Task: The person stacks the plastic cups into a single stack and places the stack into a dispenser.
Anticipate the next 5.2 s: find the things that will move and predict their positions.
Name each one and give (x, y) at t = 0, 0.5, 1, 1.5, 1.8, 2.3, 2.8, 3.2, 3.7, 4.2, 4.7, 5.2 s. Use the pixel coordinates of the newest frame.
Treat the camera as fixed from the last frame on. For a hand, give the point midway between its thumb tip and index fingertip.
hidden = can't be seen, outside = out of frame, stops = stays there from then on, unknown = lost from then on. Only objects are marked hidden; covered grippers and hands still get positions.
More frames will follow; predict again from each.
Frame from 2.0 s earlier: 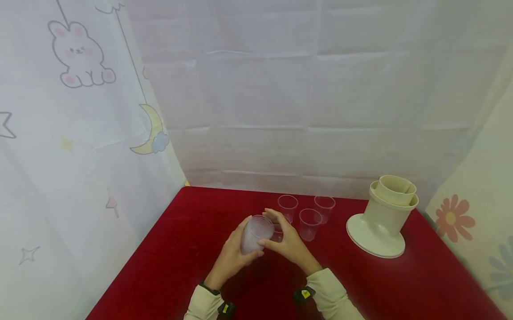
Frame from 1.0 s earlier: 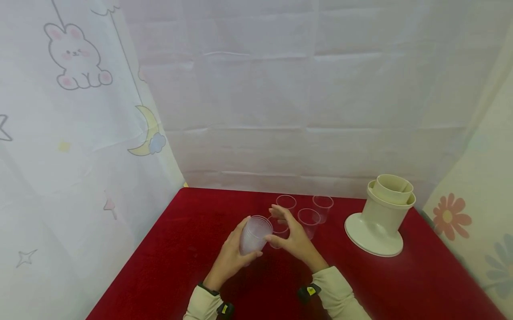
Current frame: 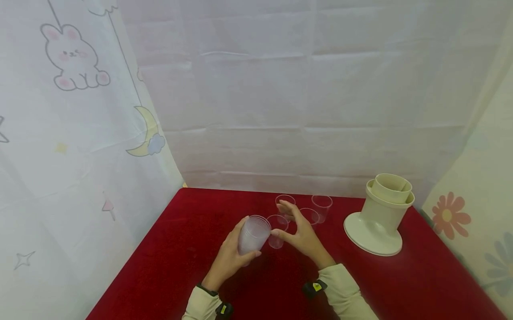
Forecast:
right hand: (281, 218) (286, 215) (292, 212) (296, 211) (298, 209) (304, 207) (308, 206) (309, 206) (312, 206) (314, 206) stops

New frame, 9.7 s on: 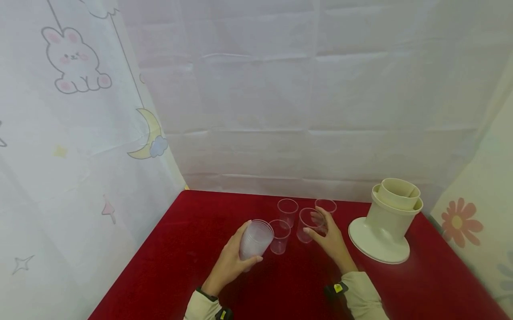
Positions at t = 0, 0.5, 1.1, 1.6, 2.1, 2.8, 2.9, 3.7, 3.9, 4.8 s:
clear plastic cup: (309, 225) (307, 224) (307, 221) (306, 217) (306, 216) (306, 214) (306, 213) (298, 212) (296, 212) (278, 214)
right hand: (317, 219) (316, 218) (317, 216) (315, 214) (317, 213) (316, 211) (316, 210) (310, 209) (308, 209) (287, 211)

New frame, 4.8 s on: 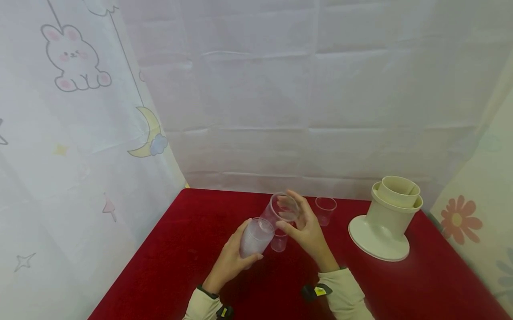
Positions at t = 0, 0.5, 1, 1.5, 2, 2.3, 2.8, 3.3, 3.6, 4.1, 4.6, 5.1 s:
clear plastic cup: (279, 212) (272, 217) (267, 222) (264, 226) (262, 230) (260, 234) hidden hidden hidden hidden hidden hidden
right hand: (288, 209) (280, 213) (275, 218) (272, 221) (270, 224) (270, 227) (276, 223) (286, 218) (290, 218) (296, 217) (297, 219) unknown

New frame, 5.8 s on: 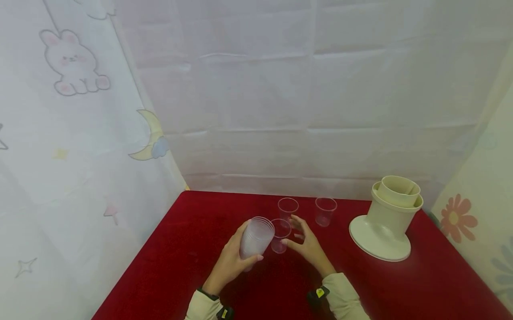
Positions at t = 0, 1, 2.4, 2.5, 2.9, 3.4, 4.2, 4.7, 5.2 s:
clear plastic cup: (280, 236) (280, 236) (282, 233) (283, 231) (287, 226) (290, 220) (295, 211) stops
right hand: (294, 229) (287, 231) (290, 226) (291, 225) (295, 221) (299, 215) (304, 209) stops

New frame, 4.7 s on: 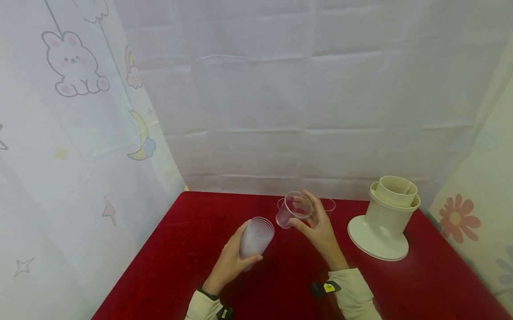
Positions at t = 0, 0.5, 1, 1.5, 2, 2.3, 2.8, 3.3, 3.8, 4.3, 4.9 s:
clear plastic cup: (293, 210) (292, 209) (290, 209) (283, 211) (273, 215) (267, 220) (263, 226) (258, 233) hidden hidden hidden
right hand: (303, 207) (303, 207) (301, 206) (293, 208) (282, 212) (276, 217) (272, 222) (271, 226) (272, 227) (277, 223) (283, 220)

